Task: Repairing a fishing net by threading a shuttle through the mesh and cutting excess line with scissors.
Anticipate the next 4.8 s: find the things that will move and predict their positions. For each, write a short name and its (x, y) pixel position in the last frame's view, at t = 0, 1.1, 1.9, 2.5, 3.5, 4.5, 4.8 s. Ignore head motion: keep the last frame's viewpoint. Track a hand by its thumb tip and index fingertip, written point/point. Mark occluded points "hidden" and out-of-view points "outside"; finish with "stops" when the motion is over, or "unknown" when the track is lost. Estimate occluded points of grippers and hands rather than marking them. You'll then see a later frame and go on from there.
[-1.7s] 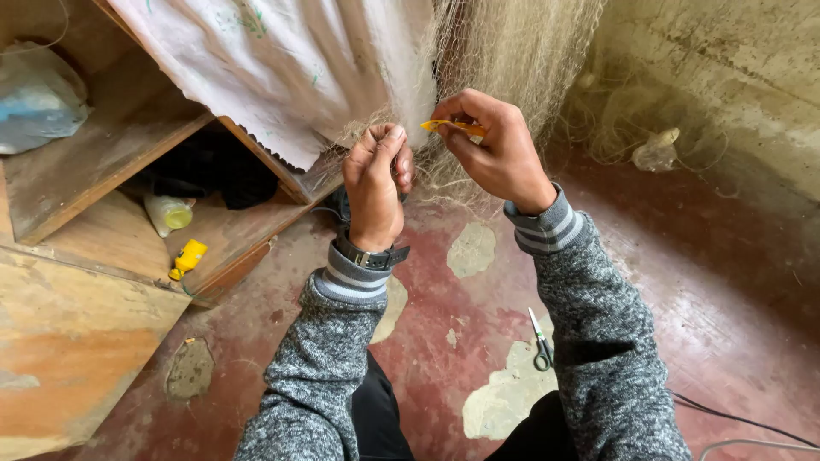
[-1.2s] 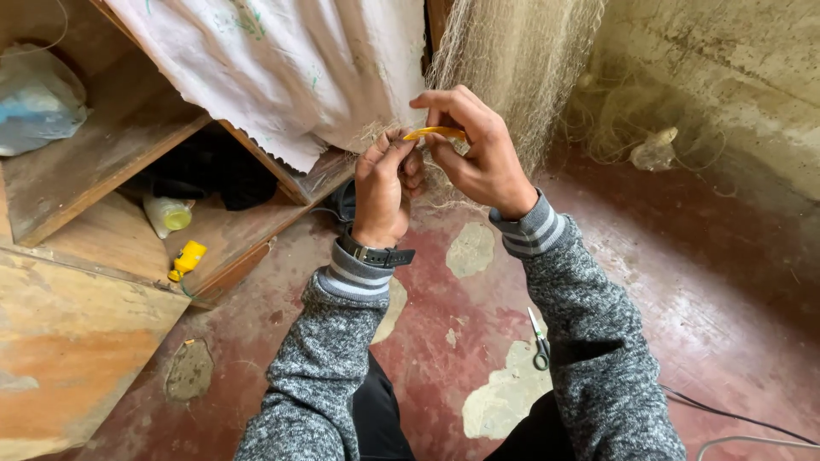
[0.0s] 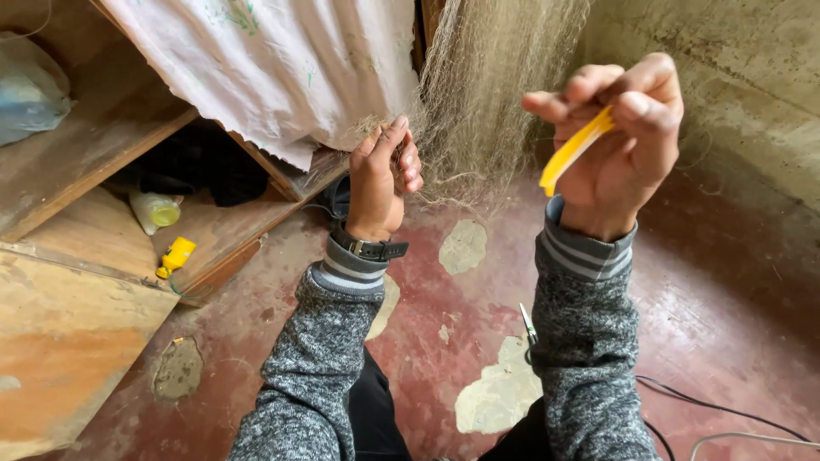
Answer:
yellow netting shuttle: (577, 147) (496, 127) (505, 132) hidden hidden hidden hidden
left hand: (403, 120)/(405, 142) (408, 134)/(412, 136) (415, 141)/(426, 127) (419, 144)/(431, 135) (423, 145)/(435, 136) (416, 136)/(425, 140) (410, 136)/(421, 141)
right hand: (623, 93)/(627, 111) (460, 123)/(457, 120) (477, 109)/(474, 105) (476, 87)/(476, 94) (495, 70)/(492, 79) (487, 200)/(466, 190) (482, 137)/(470, 130)

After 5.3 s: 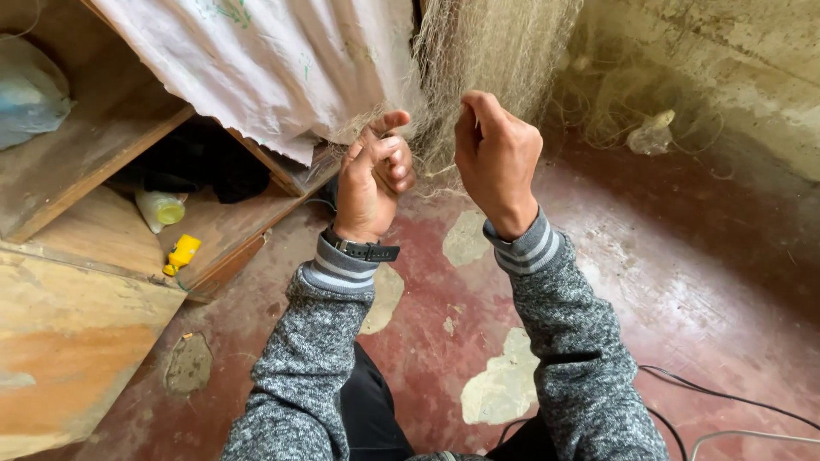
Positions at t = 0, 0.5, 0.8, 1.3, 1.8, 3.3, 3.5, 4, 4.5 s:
translucent fishing net: (482, 74) (510, 68) (507, 69) (496, 66) (496, 66) (475, 44) (477, 49) stops
left hand: (398, 139)/(404, 117) (429, 147)/(433, 132) (420, 136)/(427, 136) (391, 129)/(398, 131) (404, 137)/(412, 139) (351, 123)/(389, 134) (355, 121)/(393, 127) (357, 124)/(392, 130) (357, 129)/(388, 138)
right hand: (470, 110)/(464, 106) (473, 109)/(467, 104) (474, 116)/(468, 113) (472, 124)/(466, 114) (424, 130)/(421, 111) (625, 403)/(638, 384) (610, 401)/(627, 388) (603, 406)/(628, 422) unknown

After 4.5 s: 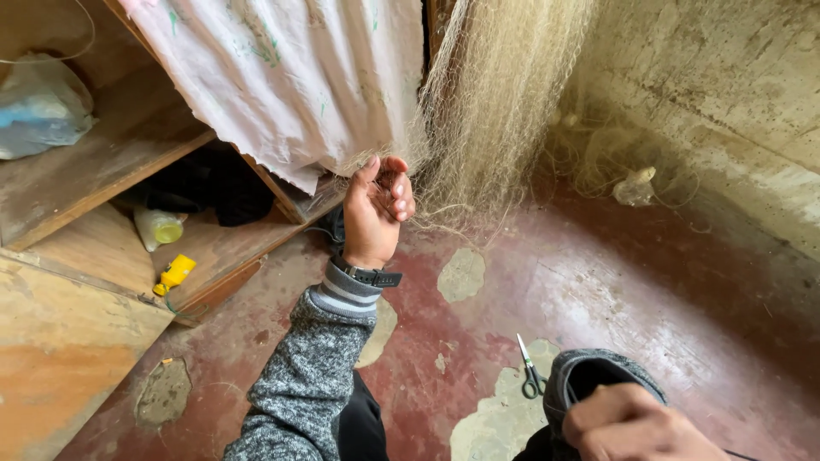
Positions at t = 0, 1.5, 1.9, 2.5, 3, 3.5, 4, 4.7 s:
yellow netting shuttle: hidden (584, 194) (536, 186) (511, 176) (556, 167) (570, 156) (634, 148) (505, 170)
translucent fishing net: (489, 102) (530, 129) (514, 110) (524, 110) (530, 116) (523, 115) stops
left hand: (374, 159)/(401, 169) (433, 164)/(433, 160) (457, 179)/(465, 161) (495, 209)/(494, 192) (488, 187)/(489, 194) (465, 172)/(471, 178) (447, 160)/(452, 165) (440, 161)/(447, 165)

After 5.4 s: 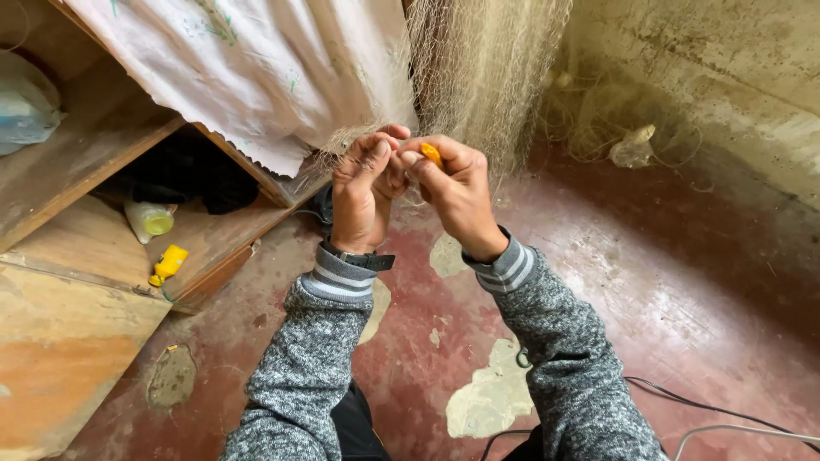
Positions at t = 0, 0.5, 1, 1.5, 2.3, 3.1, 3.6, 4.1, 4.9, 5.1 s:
yellow netting shuttle: (432, 155) (459, 131) (460, 136) (453, 143) (445, 153) (437, 158) (435, 159) (446, 144) (454, 131) (440, 148)
left hand: (384, 142)/(393, 146) (370, 142)/(378, 151) (385, 139)/(377, 128) (391, 140)/(395, 133) (409, 151)/(412, 142) (403, 148)/(409, 148) (403, 149)/(407, 150) (399, 150)/(404, 149) stops
right hand: (412, 148)/(408, 145) (439, 130)/(436, 133) (441, 142)/(438, 143) (429, 144)/(431, 148) (427, 151)/(425, 157) (418, 158)/(419, 161) (416, 156)/(417, 160) (428, 144)/(417, 145) (462, 128)/(450, 124) (423, 141)/(417, 134)

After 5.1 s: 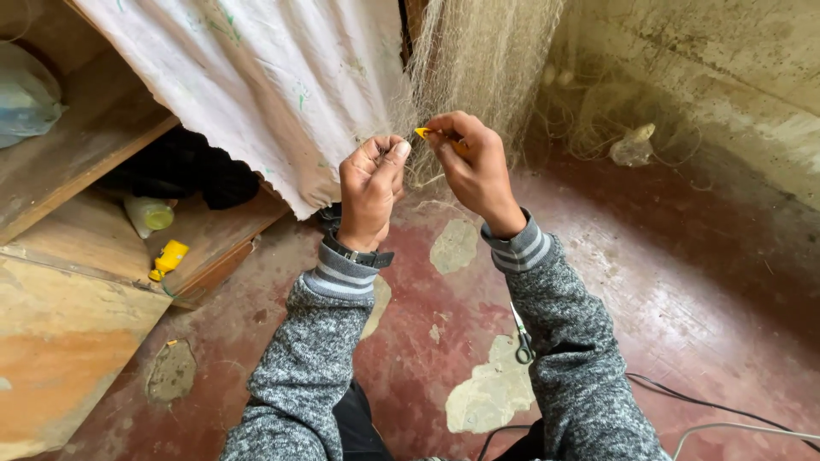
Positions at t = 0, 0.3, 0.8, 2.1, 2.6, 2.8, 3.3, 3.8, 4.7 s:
yellow netting shuttle: (448, 142) (438, 137) (442, 139) (432, 149) (430, 149) (427, 149) (445, 147) (505, 146) hidden
right hand: (431, 135)/(426, 127) (426, 131)/(423, 125) (431, 135)/(429, 108) (444, 153)/(437, 135) (440, 149)/(429, 138) (439, 147)/(429, 121) (444, 147)/(434, 142) (501, 128)/(493, 126) (444, 224)/(434, 211)

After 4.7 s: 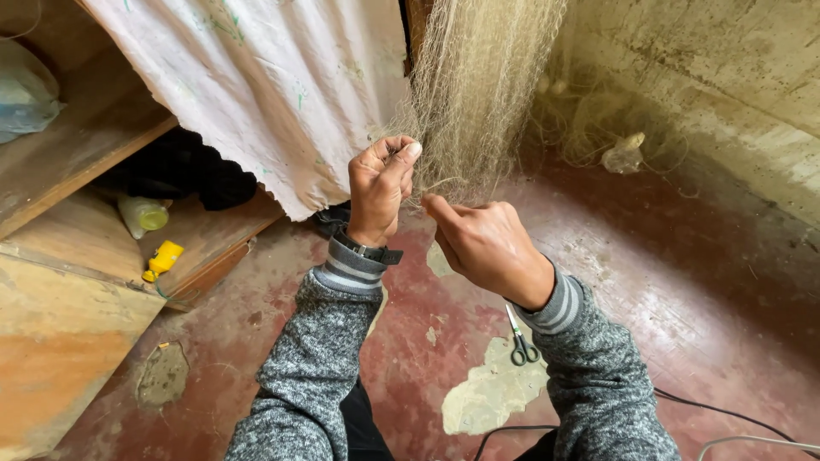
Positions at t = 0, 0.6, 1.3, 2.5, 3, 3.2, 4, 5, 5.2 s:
yellow netting shuttle: hidden hidden (430, 212) (442, 149) (430, 151) (438, 137) (431, 138) (443, 151) (437, 150)
right hand: (442, 224)/(432, 211) (439, 228)/(434, 227) (444, 218)/(438, 217) (429, 148)/(418, 140) (423, 151)/(415, 145) (445, 132)/(437, 128) (447, 139)/(429, 136) (435, 145)/(421, 138) (432, 151)/(422, 124)

